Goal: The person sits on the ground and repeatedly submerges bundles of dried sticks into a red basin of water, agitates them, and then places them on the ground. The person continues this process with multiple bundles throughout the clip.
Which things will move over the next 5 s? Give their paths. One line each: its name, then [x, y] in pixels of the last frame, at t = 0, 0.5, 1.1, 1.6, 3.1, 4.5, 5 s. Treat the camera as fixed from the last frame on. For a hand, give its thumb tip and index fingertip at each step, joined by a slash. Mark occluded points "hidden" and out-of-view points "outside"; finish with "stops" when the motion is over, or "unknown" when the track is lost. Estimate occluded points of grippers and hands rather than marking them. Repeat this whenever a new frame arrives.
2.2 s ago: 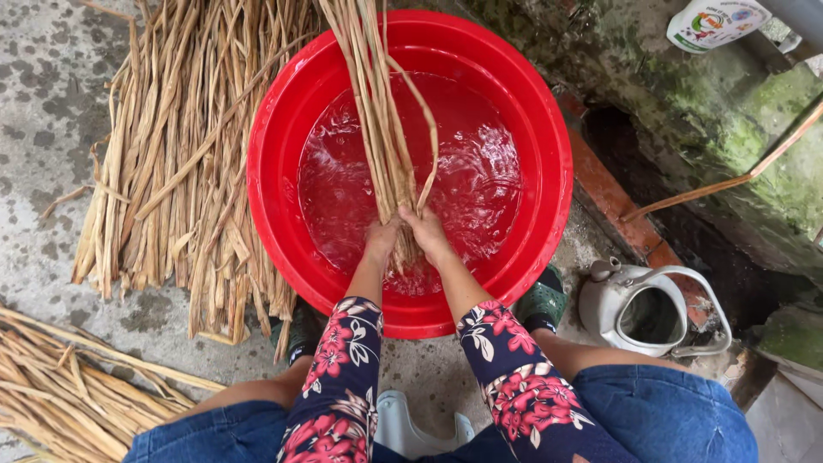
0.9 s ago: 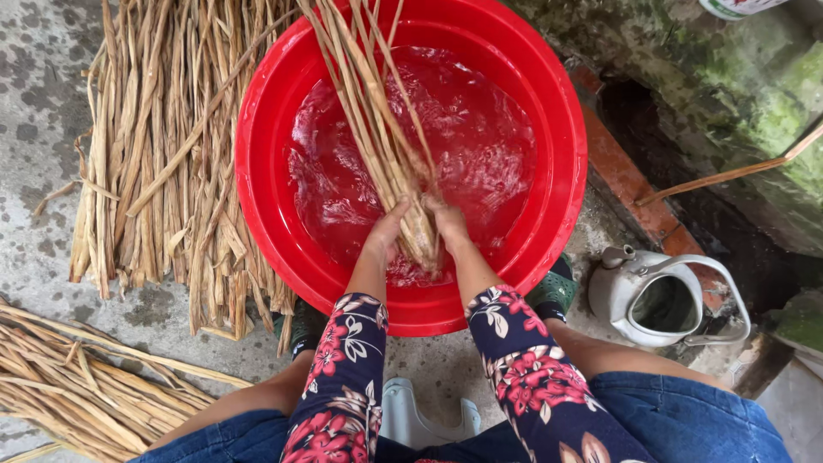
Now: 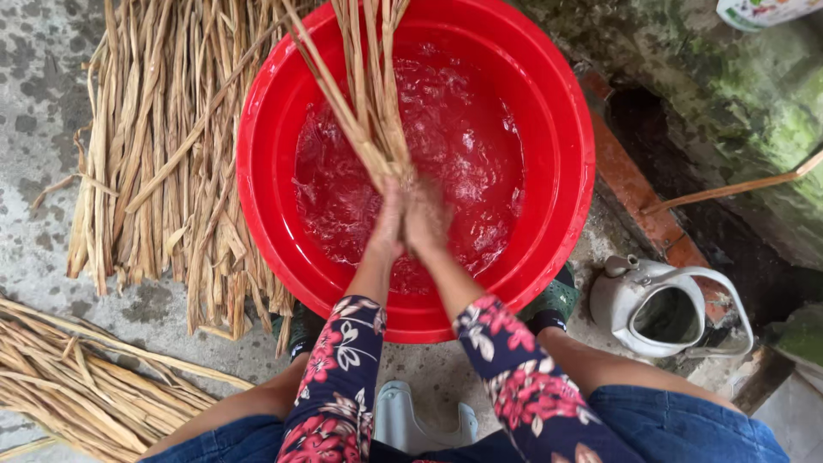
bundle of dried stalks: [378, 129] [447, 124] [366, 158] [367, 166] [412, 173] [407, 211] [403, 219]
left hand: [388, 176]/[412, 192] [437, 254]/[428, 245] [374, 158]/[412, 153] [371, 159]/[398, 159] [390, 149]/[425, 157] [378, 138]/[416, 132] [392, 156]/[420, 159]
right hand: [403, 188]/[403, 202] [412, 165]/[423, 151] [362, 181]/[395, 153] [373, 178]/[380, 156] [417, 159]/[402, 172] [397, 166]/[407, 145] [397, 176]/[396, 147]

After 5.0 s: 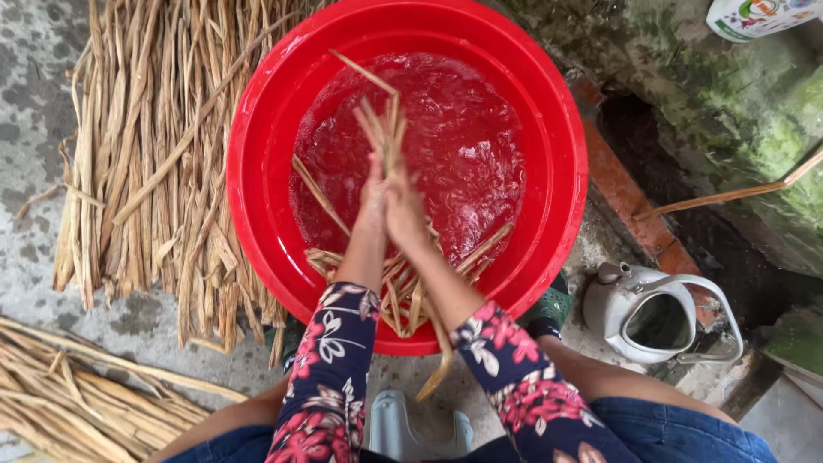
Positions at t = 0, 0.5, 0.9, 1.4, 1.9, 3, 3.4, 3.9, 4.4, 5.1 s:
bundle of dried stalks: [396, 225] [410, 234] [390, 235] [402, 238] [416, 143] [391, 144] [387, 144] [388, 140] [379, 135] [397, 142]
left hand: [385, 162]/[413, 164] [427, 200]/[420, 199] [354, 175]/[392, 156] [408, 171]/[412, 179] [384, 38]/outside [392, 166]/[399, 171] [413, 209]/[405, 201] [380, 193]/[398, 190] [366, 165]/[393, 168] [409, 202]/[384, 195]
right hand: [390, 182]/[389, 153] [467, 168]/[466, 185] [387, 169]/[388, 147] [395, 171]/[404, 182] [500, 88]/[490, 69] [417, 174]/[419, 176] [407, 195]/[406, 189] [383, 219]/[380, 220] [379, 212]/[385, 188] [408, 194]/[414, 186]

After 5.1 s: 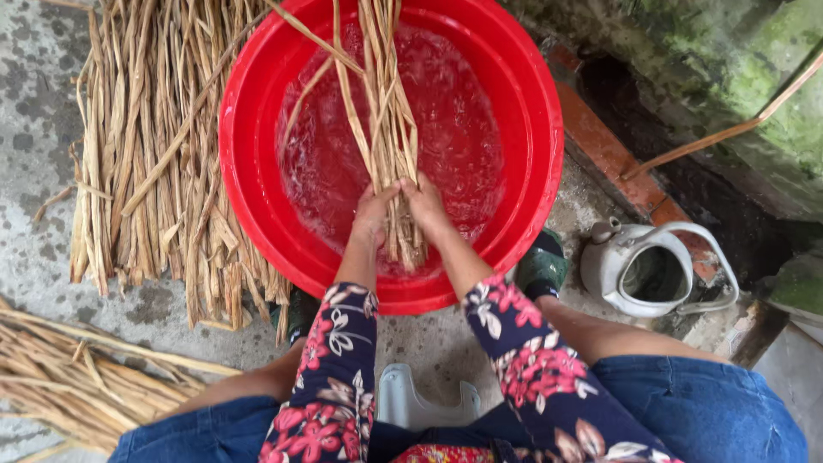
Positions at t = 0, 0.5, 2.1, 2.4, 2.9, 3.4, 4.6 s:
bundle of dried stalks: [388, 129] [366, 124] [355, 143] [373, 127] [391, 133] [400, 144] [366, 173]
left hand: [403, 185]/[381, 183] [360, 186]/[384, 172] [358, 193]/[375, 150] [375, 145]/[409, 156] [348, 150]/[383, 166] [431, 185]/[419, 186] [401, 192]/[380, 162]
right hand: [403, 178]/[409, 172] [360, 197]/[381, 178] [363, 166]/[370, 164] [374, 148]/[372, 152] [428, 139]/[430, 144] [440, 124]/[442, 130] [365, 164]/[363, 149]

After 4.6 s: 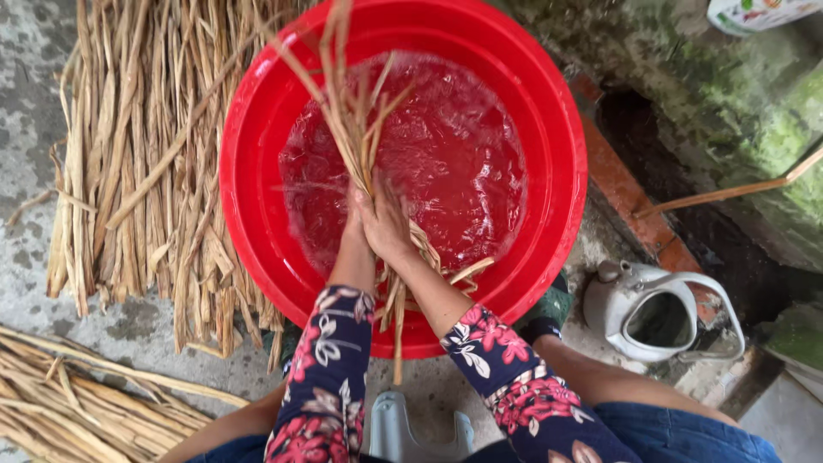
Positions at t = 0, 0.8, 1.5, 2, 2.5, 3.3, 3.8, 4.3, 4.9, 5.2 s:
bundle of dried stalks: [369, 186] [445, 230] [401, 234] [424, 144] [376, 125] [398, 156] [427, 105] [431, 45] [457, 72] [464, 77]
left hand: [403, 206]/[383, 174] [451, 219]/[456, 223] [378, 166]/[412, 177] [426, 76]/[423, 69] [379, 163]/[355, 149] [422, 229]/[407, 223] [433, 155]/[424, 135] [417, 89]/[418, 67] [435, 128]/[428, 88] [448, 143]/[440, 86]
right hand: [370, 181]/[368, 164] [434, 176]/[432, 178] [395, 179]/[390, 170] [471, 100]/[438, 88] [389, 168]/[398, 156] [413, 221]/[425, 220] [443, 138]/[446, 121] [441, 114]/[445, 62] [489, 76]/[505, 25] [488, 76]/[505, 23]

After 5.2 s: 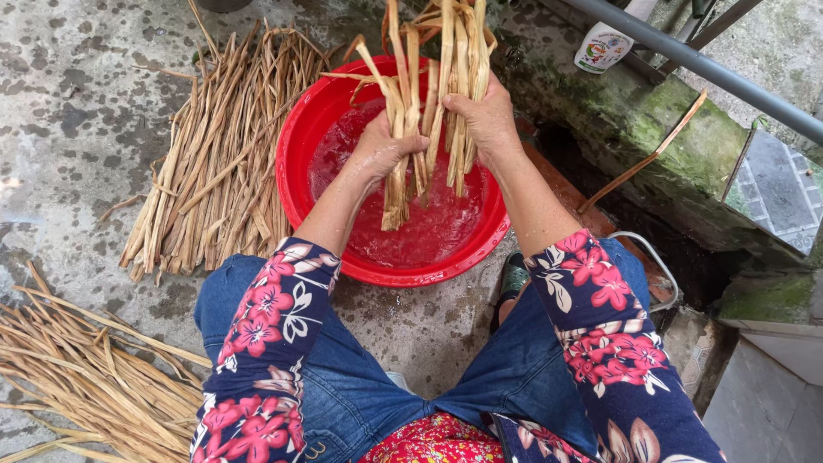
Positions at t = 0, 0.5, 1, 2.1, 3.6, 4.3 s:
bundle of dried stalks: [435, 103] [419, 104] [413, 103] [396, 116] [363, 92] [427, 121]
left hand: [427, 143]/[420, 113] [414, 124]/[404, 100] [407, 111]/[407, 103] [363, 74]/[376, 72] [416, 110]/[416, 104] [422, 225]/[405, 207]
right hand: [448, 99]/[456, 72] [437, 107]/[446, 89] [418, 129]/[424, 96] [393, 156]/[397, 123] [463, 101]/[419, 102] [435, 170]/[433, 167]

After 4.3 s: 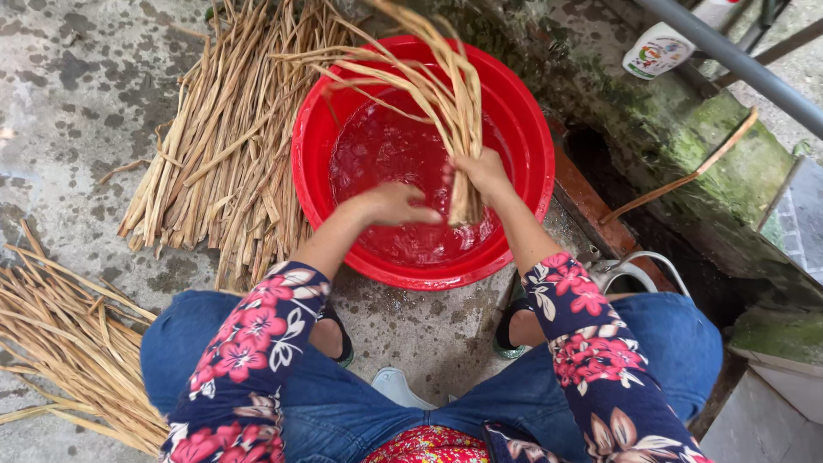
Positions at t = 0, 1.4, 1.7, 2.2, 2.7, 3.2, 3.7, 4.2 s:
bundle of dried stalks: [453, 109] [381, 174] [409, 175] [443, 147] [428, 165] [441, 192] [360, 89] [404, 139]
left hand: [437, 220]/[420, 199] [391, 182]/[390, 182] [339, 128]/[345, 131] [370, 180]/[345, 190] [432, 233]/[422, 255] [412, 257]/[405, 235] [272, 158]/[264, 141] [366, 235]/[361, 221]
right hand: [455, 163]/[453, 159] [412, 245]/[422, 235] [481, 216]/[486, 200] [439, 207]/[446, 197] [393, 240]/[392, 236] [440, 172]/[434, 172] [524, 166]/[495, 176] [405, 224]/[418, 209]

